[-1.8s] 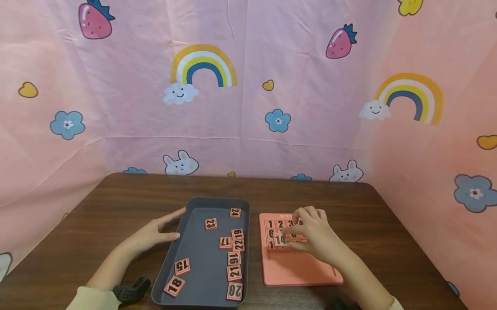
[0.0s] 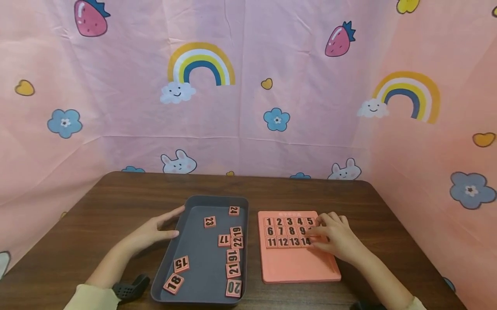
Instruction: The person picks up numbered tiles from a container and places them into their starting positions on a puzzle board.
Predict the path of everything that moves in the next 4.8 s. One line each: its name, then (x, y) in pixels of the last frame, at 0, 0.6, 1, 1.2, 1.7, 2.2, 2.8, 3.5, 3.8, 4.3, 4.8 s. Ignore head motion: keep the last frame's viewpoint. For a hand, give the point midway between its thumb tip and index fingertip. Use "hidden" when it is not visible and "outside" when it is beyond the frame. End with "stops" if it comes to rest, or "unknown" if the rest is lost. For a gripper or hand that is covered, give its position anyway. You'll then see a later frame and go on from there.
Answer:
right hand: (299, 240) (280, 239) (264, 243) (256, 244) (236, 245) (226, 240) (222, 228) (203, 238) (194, 251) (183, 266) (174, 270)

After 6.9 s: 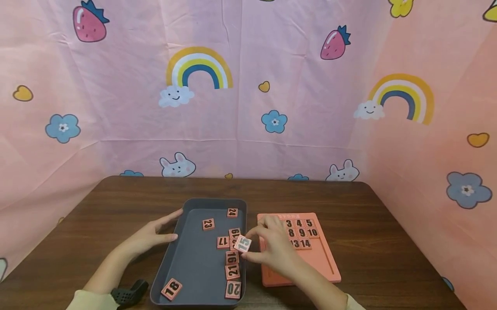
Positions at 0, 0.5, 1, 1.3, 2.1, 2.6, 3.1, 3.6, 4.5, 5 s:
pink number 15 tile: (243, 245) (288, 234) (312, 236) (316, 241) stops
right hand: (236, 248) (281, 239) (304, 241) (308, 244) (309, 249) (308, 243) (261, 245) (215, 258) (170, 284) (164, 289)

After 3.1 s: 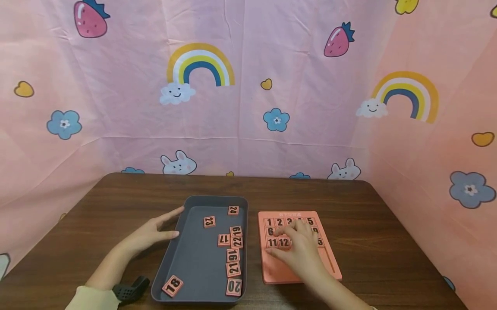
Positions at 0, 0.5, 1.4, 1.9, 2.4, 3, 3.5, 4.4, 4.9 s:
pink number 16 tile: hidden (234, 255) (234, 255) (234, 255) (234, 255) (233, 256) (232, 256) (230, 252) (245, 245)
right hand: (262, 243) (216, 256) (171, 282) (165, 286) (176, 276) (219, 257) (225, 257) (221, 259) (239, 248)

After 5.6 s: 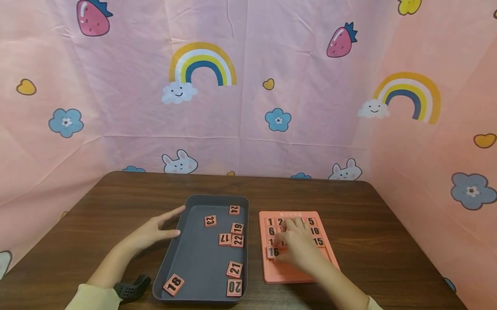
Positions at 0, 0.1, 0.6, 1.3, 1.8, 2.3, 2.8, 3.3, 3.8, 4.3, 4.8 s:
pink number 17 tile: (225, 239) (225, 239) (225, 239) (225, 239) (225, 239) (225, 239) (225, 239) (223, 237) (227, 234) (244, 234) (271, 246)
right hand: (266, 255) (267, 255) (267, 256) (256, 242) (227, 236) (215, 234) (218, 231) (215, 238) (219, 235) (237, 237) (263, 248)

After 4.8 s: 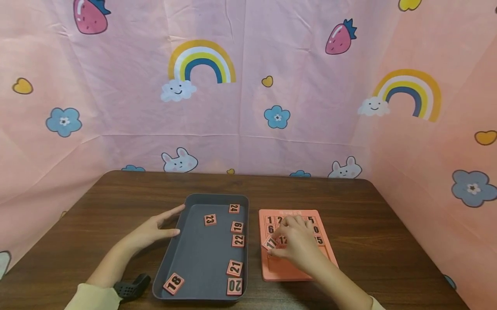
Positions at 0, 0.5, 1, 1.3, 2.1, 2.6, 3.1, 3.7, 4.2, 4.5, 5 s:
pink number 17 tile: (270, 245) (288, 250) (287, 252) (286, 254) (285, 251) (287, 253) stops
right hand: (262, 247) (279, 252) (280, 258) (280, 260) (280, 251) (255, 243) (224, 259) (178, 286) (165, 292) (166, 293) (171, 289)

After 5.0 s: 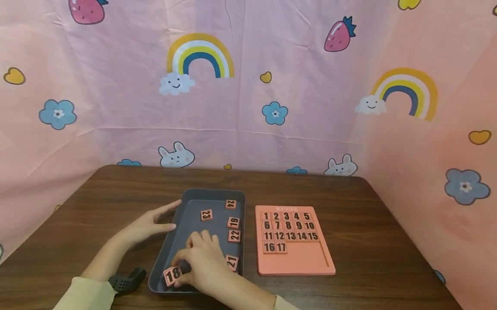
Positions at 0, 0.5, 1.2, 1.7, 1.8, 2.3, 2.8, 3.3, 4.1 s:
pink number 18 tile: (172, 276) (194, 267) (249, 251) (287, 242) (291, 243) (293, 248) (293, 247) (293, 248) hidden
right hand: (167, 278) (187, 269) (242, 254) (280, 246) (284, 246) (285, 252) (284, 250) (271, 235) (228, 219)

